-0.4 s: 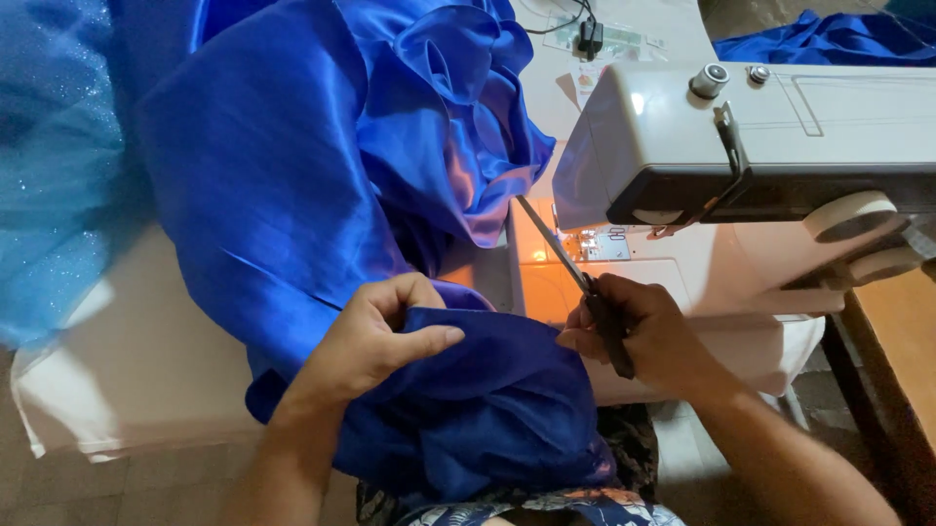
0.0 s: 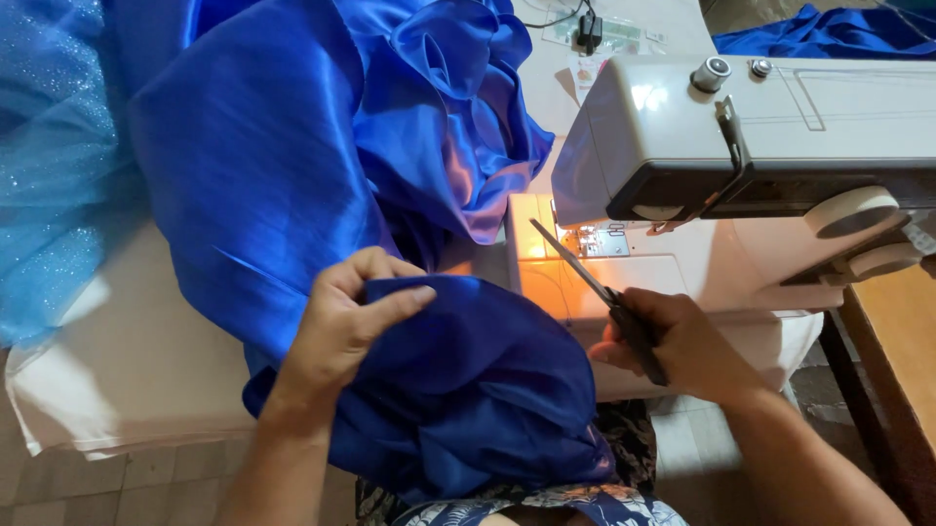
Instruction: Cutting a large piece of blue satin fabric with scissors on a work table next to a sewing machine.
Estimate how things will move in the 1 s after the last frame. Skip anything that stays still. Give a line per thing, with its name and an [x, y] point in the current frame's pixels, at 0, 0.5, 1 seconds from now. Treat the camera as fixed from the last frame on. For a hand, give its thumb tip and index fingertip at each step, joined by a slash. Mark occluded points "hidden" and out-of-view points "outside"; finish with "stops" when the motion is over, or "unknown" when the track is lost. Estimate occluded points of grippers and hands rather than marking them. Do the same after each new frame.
black-handled scissors: [605, 297] [643, 313] [612, 291]
left hand: [437, 298]/[391, 311] [393, 315]/[355, 307] [476, 356]/[446, 316]
right hand: [592, 361]/[612, 346] [626, 382]/[632, 356] [563, 342]/[597, 327]

